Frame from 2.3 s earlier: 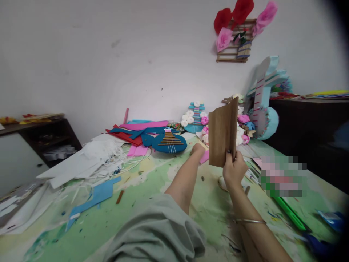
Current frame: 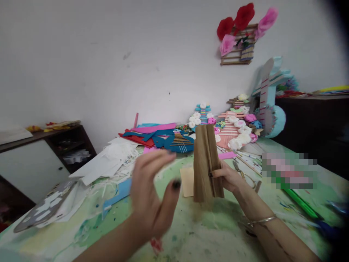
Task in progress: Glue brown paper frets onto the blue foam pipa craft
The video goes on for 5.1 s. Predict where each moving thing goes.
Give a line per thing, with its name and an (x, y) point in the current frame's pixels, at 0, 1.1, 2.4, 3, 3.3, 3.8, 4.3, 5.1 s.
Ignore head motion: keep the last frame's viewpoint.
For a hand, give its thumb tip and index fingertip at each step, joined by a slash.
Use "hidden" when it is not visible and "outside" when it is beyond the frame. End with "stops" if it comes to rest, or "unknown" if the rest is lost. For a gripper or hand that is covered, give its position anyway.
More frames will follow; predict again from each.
brown crepe paper sheet: (207, 162) (194, 180) (205, 180) (209, 183) (206, 182) (205, 185) (201, 180) (200, 182)
right hand: (211, 176)/(205, 161) (207, 174)/(206, 166) (219, 165)/(222, 163) (228, 163)/(234, 165) (234, 167)/(236, 167) (233, 169)/(234, 166) (227, 163)/(231, 164) (231, 161)/(235, 165)

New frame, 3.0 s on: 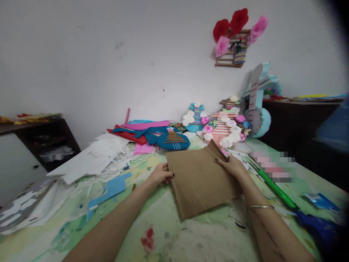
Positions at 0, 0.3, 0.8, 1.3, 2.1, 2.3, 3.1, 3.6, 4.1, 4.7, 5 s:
brown crepe paper sheet: (202, 180) (199, 178) (197, 181) (194, 177) (193, 179) (192, 179) (217, 175) (222, 172) (197, 174) stops
small cream card: (182, 178) (182, 178) (182, 178) (182, 178) (182, 178) (182, 178) (182, 178) (182, 176) (160, 146) (182, 182) (178, 185)
left hand: (175, 176)/(174, 169) (167, 174)/(169, 165) (165, 177)/(165, 168) (158, 174)/(157, 169) (154, 175)/(153, 169) (154, 175)/(152, 169) (172, 177)/(171, 175) (178, 179)/(178, 174) (154, 150)/(156, 149) (170, 195)/(175, 197) (176, 189)/(182, 178)
right hand: (220, 160)/(225, 162) (225, 164)/(227, 164) (224, 166)/(225, 163) (219, 160)/(222, 161) (223, 158)/(226, 163) (228, 164)/(227, 165) (214, 160)/(218, 153) (199, 174)/(198, 176) (175, 190)/(171, 193) (185, 200)/(184, 202) (185, 199)/(185, 203)

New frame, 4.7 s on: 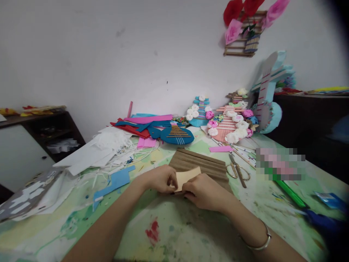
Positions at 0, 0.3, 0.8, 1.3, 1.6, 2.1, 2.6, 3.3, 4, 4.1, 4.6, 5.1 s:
brown crepe paper sheet: (203, 169) (201, 169) (196, 172) (204, 176) (205, 178) (200, 166) (195, 172) (195, 155) (195, 170) (193, 170) (189, 168) (189, 168)
small cream card: (188, 178) (185, 180) (177, 190) (179, 187) (179, 188) (183, 182) (178, 194) (183, 172) (180, 175) (180, 175) (178, 180) (177, 182)
left hand: (174, 190)/(179, 191) (180, 184)/(186, 173) (176, 183)/(181, 179) (181, 160)/(187, 159) (196, 156)/(200, 156) (195, 137)/(194, 137) (185, 157)/(184, 149) (185, 129)/(184, 129) (172, 168)/(173, 167) (169, 181)/(173, 173) (163, 192)/(171, 178) (160, 198)/(171, 181)
right hand: (189, 195)/(189, 197) (190, 193)/(189, 197) (185, 209)/(176, 188) (180, 211)/(174, 190) (178, 210)/(175, 185) (183, 196)/(176, 193) (190, 201)/(178, 207) (185, 188)/(180, 183) (187, 181)/(184, 165) (187, 183)/(184, 167) (190, 190)/(183, 171) (191, 192)/(182, 180)

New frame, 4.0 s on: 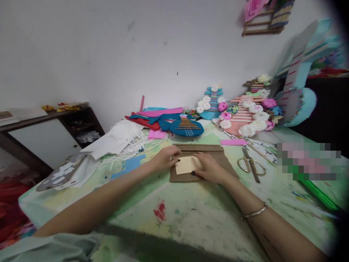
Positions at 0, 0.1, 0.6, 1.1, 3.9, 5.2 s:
brown crepe paper sheet: (203, 162) (201, 161) (196, 159) (196, 159) (200, 161) (198, 156)
small cream card: (188, 165) (187, 165) (185, 169) (184, 172) (185, 174) (189, 165)
left hand: (179, 158)/(180, 157) (177, 170)/(180, 162) (170, 180)/(179, 168) (167, 185)/(178, 170) (174, 179)/(177, 177) (175, 169)/(178, 170)
right hand: (195, 172)/(192, 157) (194, 173)/(192, 158) (197, 179)/(191, 162) (198, 182)/(189, 170) (195, 182)/(197, 188) unknown

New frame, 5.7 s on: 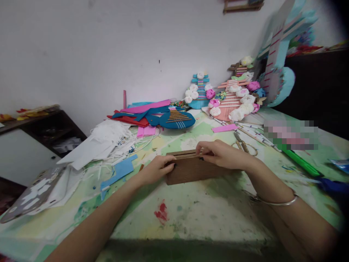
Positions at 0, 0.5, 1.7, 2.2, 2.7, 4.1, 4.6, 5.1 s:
brown crepe paper sheet: (197, 167) (202, 176) (200, 172) (199, 174) (197, 174) (204, 174) (199, 172) (198, 167)
left hand: (175, 165)/(178, 168) (177, 170)/(179, 175) (172, 160)/(176, 159) (174, 162)/(177, 157) (175, 168)/(177, 159) (201, 214)/(194, 176) (209, 208)/(195, 176) (211, 210)/(196, 177)
right hand: (204, 157)/(197, 156) (195, 164)/(192, 167) (195, 165)/(192, 169) (195, 165)/(189, 167) (195, 165)/(189, 168) (194, 165)/(193, 167) (195, 165)/(193, 167) (189, 152)/(187, 146)

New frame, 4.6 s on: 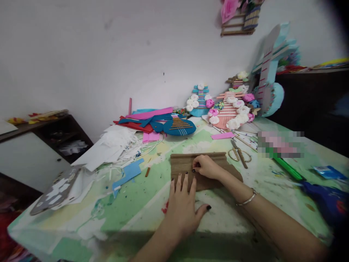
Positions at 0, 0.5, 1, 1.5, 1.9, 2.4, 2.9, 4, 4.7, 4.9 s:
brown crepe paper sheet: (199, 175) (198, 171) (200, 174) (200, 179) (199, 181) (198, 179) (197, 181) (208, 184) (180, 134) (188, 142)
left hand: (208, 205)/(196, 178) (210, 207)/(197, 179) (210, 209)/(197, 179) (204, 206)/(195, 179) (176, 192)/(179, 180) (186, 193)/(188, 181) (174, 185)/(172, 170) (198, 166)/(197, 164) (176, 142)/(176, 142) (181, 147)/(181, 148)
right hand: (196, 169)/(193, 170) (191, 157)/(189, 151) (192, 164)/(186, 159) (193, 175)/(188, 173) (197, 179)/(194, 179) (198, 173)/(188, 166) (199, 184)/(192, 182) (197, 205)/(188, 202) (194, 145)/(191, 141) (193, 155)/(188, 148)

